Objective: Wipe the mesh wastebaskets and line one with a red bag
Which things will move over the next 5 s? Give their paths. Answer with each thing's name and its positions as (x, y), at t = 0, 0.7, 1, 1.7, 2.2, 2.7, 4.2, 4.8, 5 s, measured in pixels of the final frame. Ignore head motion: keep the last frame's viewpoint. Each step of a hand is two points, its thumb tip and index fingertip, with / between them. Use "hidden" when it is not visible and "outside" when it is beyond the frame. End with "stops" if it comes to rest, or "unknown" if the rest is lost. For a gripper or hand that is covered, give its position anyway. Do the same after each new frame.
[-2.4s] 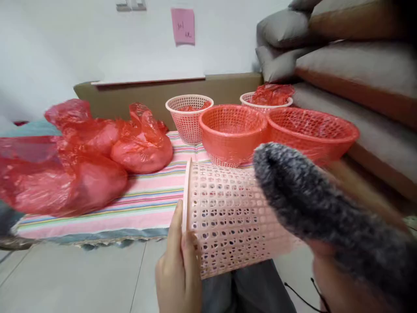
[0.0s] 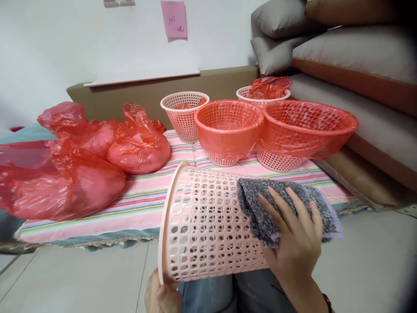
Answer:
pink mesh wastebasket: (225, 223) (222, 213) (220, 204) (202, 192) (199, 196) (201, 198) (202, 190) (200, 191) (198, 194)
gray speckled cleaning cloth: (287, 210) (276, 207) (270, 201) (269, 163) (219, 169) (229, 187) (208, 185) (191, 178) (219, 165)
left hand: (159, 286)/(174, 272) (169, 276)/(176, 269) (177, 262)/(182, 253) (188, 255)/(194, 243) (186, 255)/(191, 241) (168, 225)/(160, 200) (174, 229)/(176, 226) (182, 233)/(185, 229) (183, 235)/(185, 229)
right hand: (262, 226)/(260, 196) (249, 231)/(253, 198) (245, 221)/(250, 194) (262, 175)/(267, 153) (211, 177)/(202, 165) (221, 199)/(210, 182) (208, 202)/(193, 183) (191, 196)/(172, 174) (214, 177)/(205, 160)

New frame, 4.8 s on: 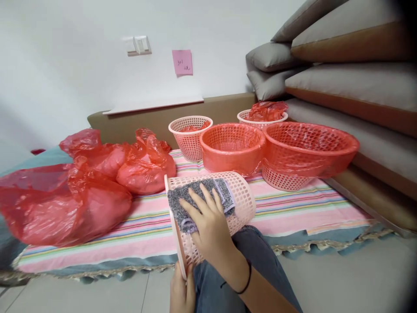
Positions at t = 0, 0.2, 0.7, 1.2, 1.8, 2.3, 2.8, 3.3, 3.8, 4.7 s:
pink mesh wastebasket: (208, 213) (206, 217) (206, 214) (203, 220) (216, 223) (247, 233) (241, 231) (243, 239) (242, 241) (244, 244)
gray speckled cleaning cloth: (201, 201) (227, 187) (208, 194) (230, 191) (253, 228) (306, 231) (252, 251) (285, 233) (273, 209) (277, 229)
left hand: (190, 263)/(193, 257) (191, 265)/(192, 258) (198, 267)/(202, 254) (197, 307)/(201, 242) (199, 266)/(185, 239) (223, 289)/(224, 281) (218, 287)/(215, 276) (239, 301)/(241, 295) (245, 312)/(241, 286) (224, 258)/(191, 234)
right hand: (200, 220)/(182, 197) (222, 199)/(213, 181) (207, 206)/(192, 187) (221, 201)/(216, 186) (261, 241)/(250, 217) (293, 243)/(302, 213) (253, 272)/(233, 238) (275, 251)/(270, 214) (268, 216)/(262, 194) (270, 245)/(259, 212)

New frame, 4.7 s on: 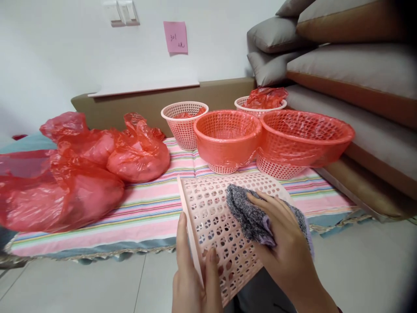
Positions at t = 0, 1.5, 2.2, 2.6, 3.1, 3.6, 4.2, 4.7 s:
pink mesh wastebasket: (231, 230) (224, 227) (217, 208) (221, 207) (212, 210) (203, 207) (211, 201) (210, 201)
gray speckled cleaning cloth: (264, 216) (260, 226) (301, 203) (260, 183) (245, 183) (267, 173) (229, 164) (230, 164)
left hand: (210, 243)/(179, 221) (201, 244)/(161, 215) (180, 189)/(170, 164) (190, 172)/(183, 158) (225, 191)/(220, 174) (210, 196)/(201, 179) (238, 202)/(240, 182) (265, 219)/(262, 194)
right hand: (256, 231)/(247, 200) (258, 250)/(236, 217) (301, 210)/(296, 194) (265, 192)/(259, 191) (254, 193)/(244, 188) (268, 180)/(259, 167) (229, 168)/(224, 165) (232, 168)/(229, 166)

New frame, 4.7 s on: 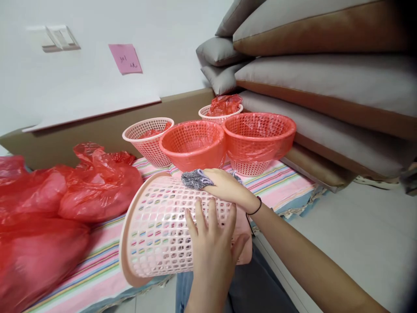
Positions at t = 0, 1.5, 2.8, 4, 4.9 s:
gray speckled cleaning cloth: (201, 180) (200, 184) (200, 187) stops
left hand: (242, 229)/(234, 205) (247, 259)/(241, 228) (245, 263)/(237, 225) (249, 241)/(238, 223) (248, 239)/(241, 223)
right hand: (203, 184)/(200, 183) (200, 191)/(195, 185) (204, 193)/(199, 190) (207, 196)/(206, 196) (205, 195)/(197, 189)

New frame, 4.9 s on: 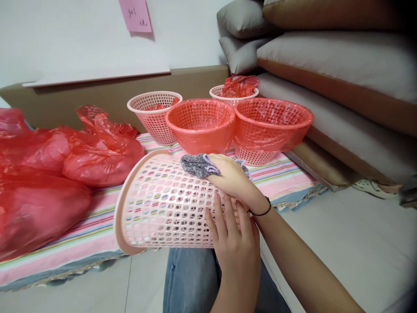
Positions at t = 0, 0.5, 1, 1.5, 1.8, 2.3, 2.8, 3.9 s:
right hand: (207, 171)/(200, 165) (207, 172)/(203, 170) (208, 171)/(203, 169) (208, 173)/(204, 171) (208, 174)/(203, 172) (208, 175)/(203, 172) (207, 176)/(201, 171) (206, 177)/(199, 173)

